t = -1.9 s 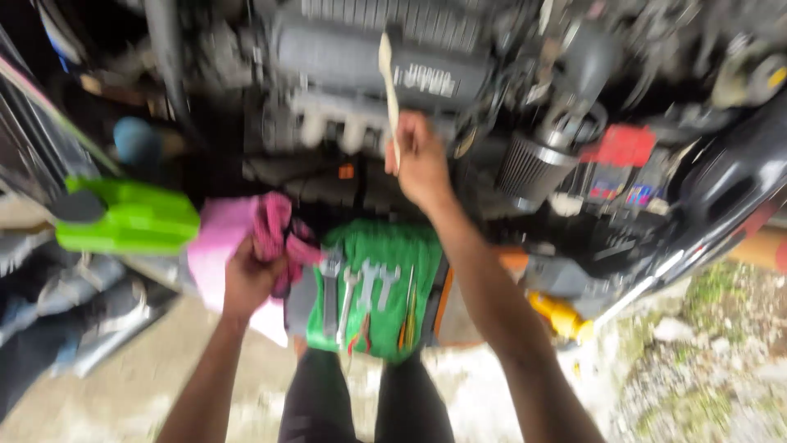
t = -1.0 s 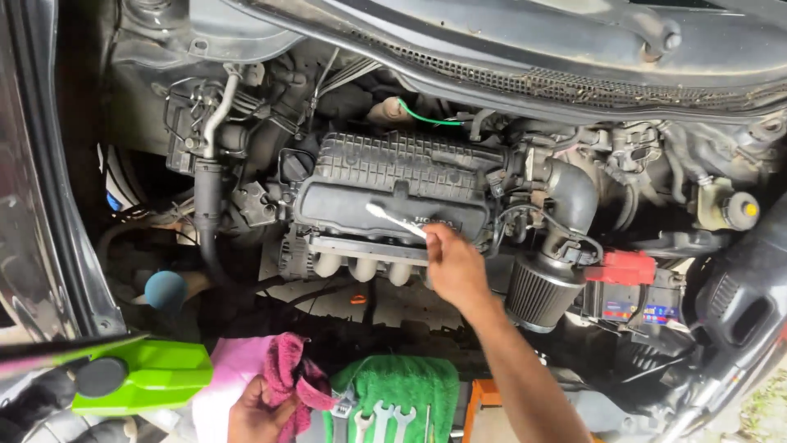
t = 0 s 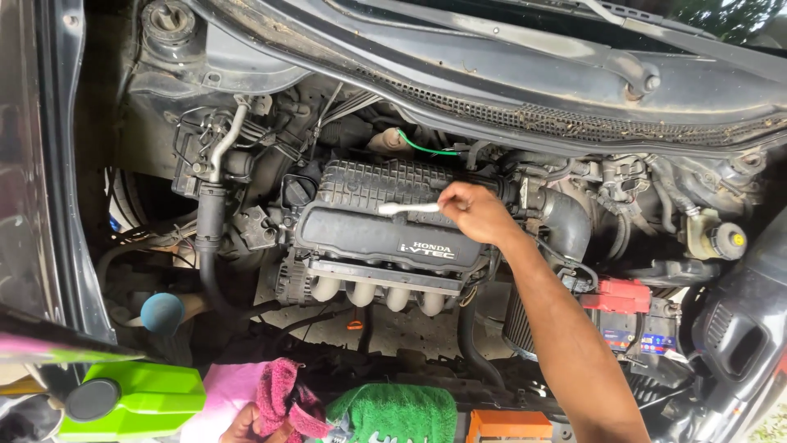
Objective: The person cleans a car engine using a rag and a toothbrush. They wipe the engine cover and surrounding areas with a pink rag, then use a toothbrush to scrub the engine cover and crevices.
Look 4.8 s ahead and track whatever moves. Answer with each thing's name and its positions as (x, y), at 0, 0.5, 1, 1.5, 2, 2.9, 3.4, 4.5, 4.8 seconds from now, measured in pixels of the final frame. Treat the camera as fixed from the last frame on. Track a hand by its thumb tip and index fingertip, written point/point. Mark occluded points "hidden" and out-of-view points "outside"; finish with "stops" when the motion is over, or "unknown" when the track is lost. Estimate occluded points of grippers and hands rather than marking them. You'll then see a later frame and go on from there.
white toothbrush: (418, 208) (419, 190) (422, 198) (423, 212) (426, 190) (425, 191) (451, 214) (457, 195) (456, 219)
left hand: (293, 425)/(268, 440) (290, 422)/(282, 417) (291, 425)/(285, 417) (289, 422)/(270, 433) (288, 426)/(274, 434) (290, 425)/(284, 417) stops
right hand: (442, 208)/(437, 209) (442, 194)/(438, 195) (446, 200)/(440, 201) (444, 216)/(440, 213) (448, 196)/(443, 195) (450, 194)/(440, 191) (468, 211)/(469, 213) (474, 195)/(475, 200) (471, 215)/(475, 224)

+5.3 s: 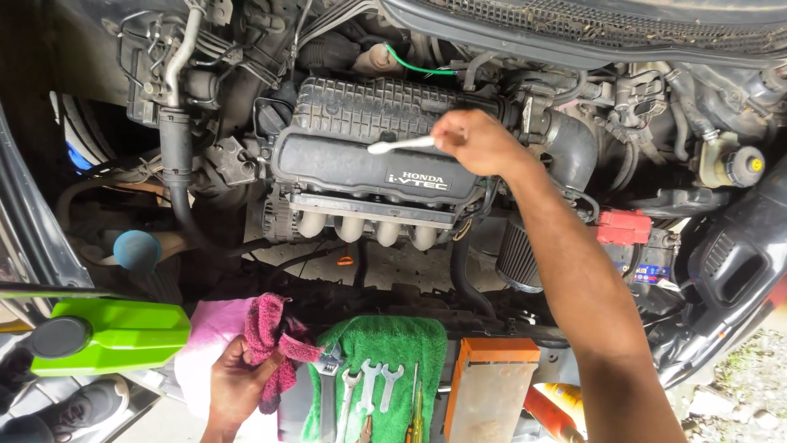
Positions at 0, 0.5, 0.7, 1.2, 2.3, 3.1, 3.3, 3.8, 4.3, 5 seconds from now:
white toothbrush: (412, 143) (404, 113) (402, 127) (404, 112) (383, 126) (438, 125) (454, 106) (472, 114) (492, 113) (357, 115)
left hand: (280, 355)/(273, 349) (279, 353)/(266, 358) (279, 354)/(263, 362) (246, 346)/(246, 364) (293, 348)/(287, 328) (283, 355)/(267, 347) (282, 353)/(266, 350) (282, 354)/(270, 346) (280, 353)/(271, 342) (278, 354)/(268, 350)
right hand: (438, 143)/(432, 145) (434, 116)/(424, 111) (430, 129)/(416, 129) (435, 117)/(421, 115) (407, 136)/(396, 132) (469, 141)/(450, 140) (479, 130)/(465, 122) (498, 159)/(482, 134) (498, 148)/(495, 133) (365, 130)/(360, 135)

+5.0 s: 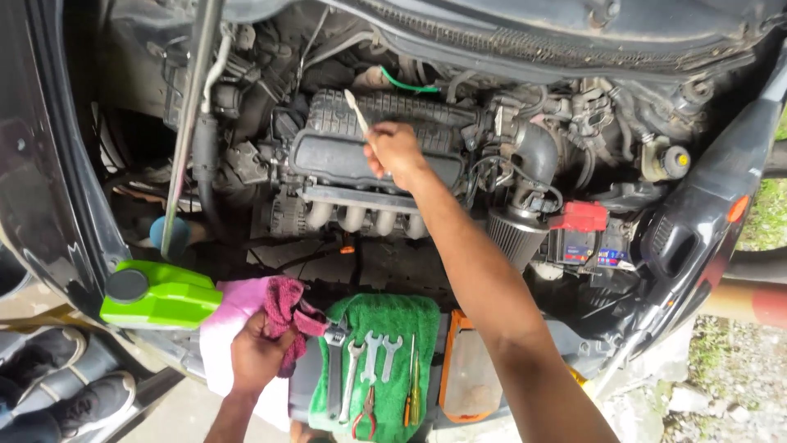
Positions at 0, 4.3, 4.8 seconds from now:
white toothbrush: (362, 122) (388, 127) (399, 121)
right hand: (369, 133)/(364, 138) (406, 145)/(399, 149) (409, 148)/(397, 151)

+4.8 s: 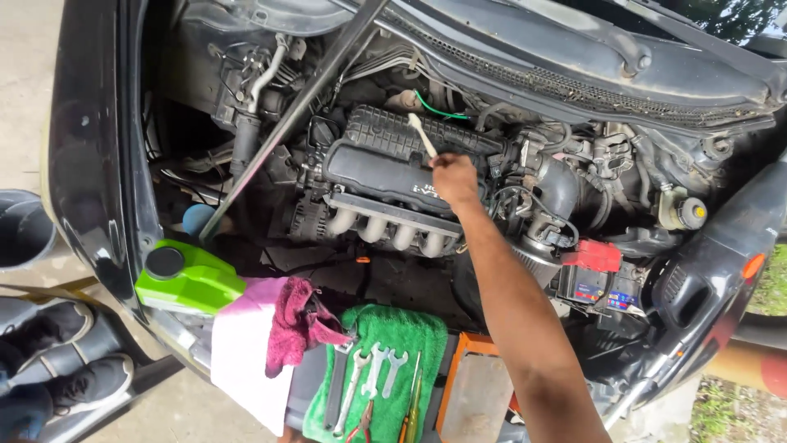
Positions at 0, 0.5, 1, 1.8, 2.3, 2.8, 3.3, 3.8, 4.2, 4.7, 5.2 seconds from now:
white toothbrush: (427, 143) (396, 148) (370, 152) (347, 142) (347, 148) (349, 138) (340, 177) (425, 171) (447, 180) stops
dark pink rag: (298, 322) (298, 322) (294, 312) (289, 310) (291, 311) (293, 305) (293, 313) (293, 307) stops
right hand: (433, 169)/(421, 171) (417, 165)/(410, 167) (400, 170)/(388, 167) (354, 173)/(355, 171) (365, 167)/(359, 154) (363, 172)/(368, 149) (359, 199)/(360, 176) (423, 213)/(423, 200) (457, 207)/(447, 200) (458, 208)/(447, 197) (468, 217)/(457, 211)

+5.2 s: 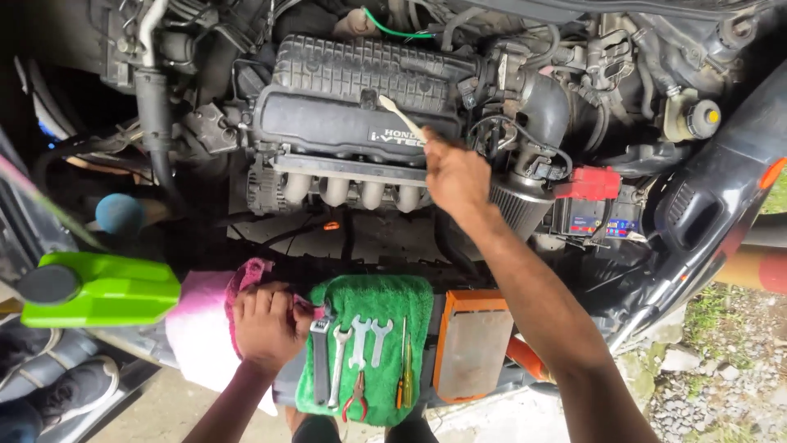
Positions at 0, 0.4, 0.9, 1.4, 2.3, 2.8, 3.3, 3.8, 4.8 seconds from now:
white toothbrush: (411, 124) (465, 91) (448, 97) (414, 125) (455, 124) (433, 101) (476, 86) (458, 88) (429, 86)
right hand: (442, 164)/(429, 158) (474, 131)/(464, 127) (456, 146)/(440, 129) (426, 158)/(418, 149) (457, 154)/(449, 149) (448, 151)/(438, 134) (485, 119)/(479, 110) (470, 124)/(466, 110) (431, 130)/(424, 123)

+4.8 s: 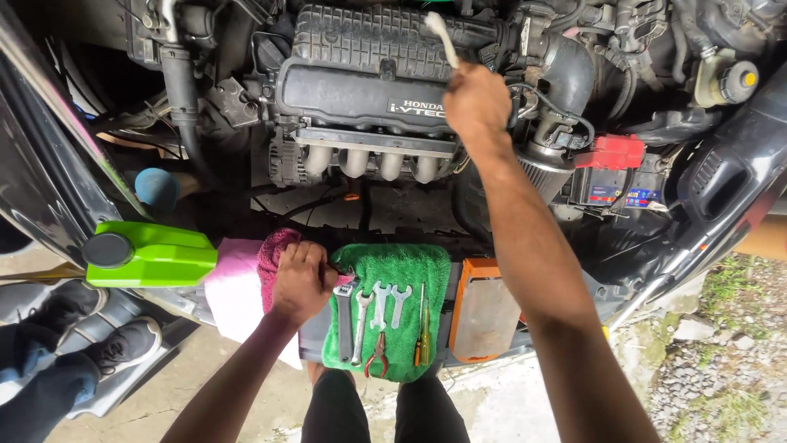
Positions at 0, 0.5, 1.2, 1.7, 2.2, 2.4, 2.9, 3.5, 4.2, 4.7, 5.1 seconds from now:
white toothbrush: (450, 52) (436, 93) (496, 88) (435, 87) (421, 89) (428, 96) (380, 106) (310, 90) (393, 130) (430, 134) (408, 127)
right hand: (451, 98)/(444, 90) (459, 121)/(443, 107) (510, 98)/(498, 91) (463, 97)/(449, 104) (456, 106)/(440, 97) (456, 112)/(440, 106) (384, 136)/(381, 114) (351, 119)/(338, 106) (410, 147)/(404, 150) (450, 156)/(441, 151) (445, 161)/(427, 130)

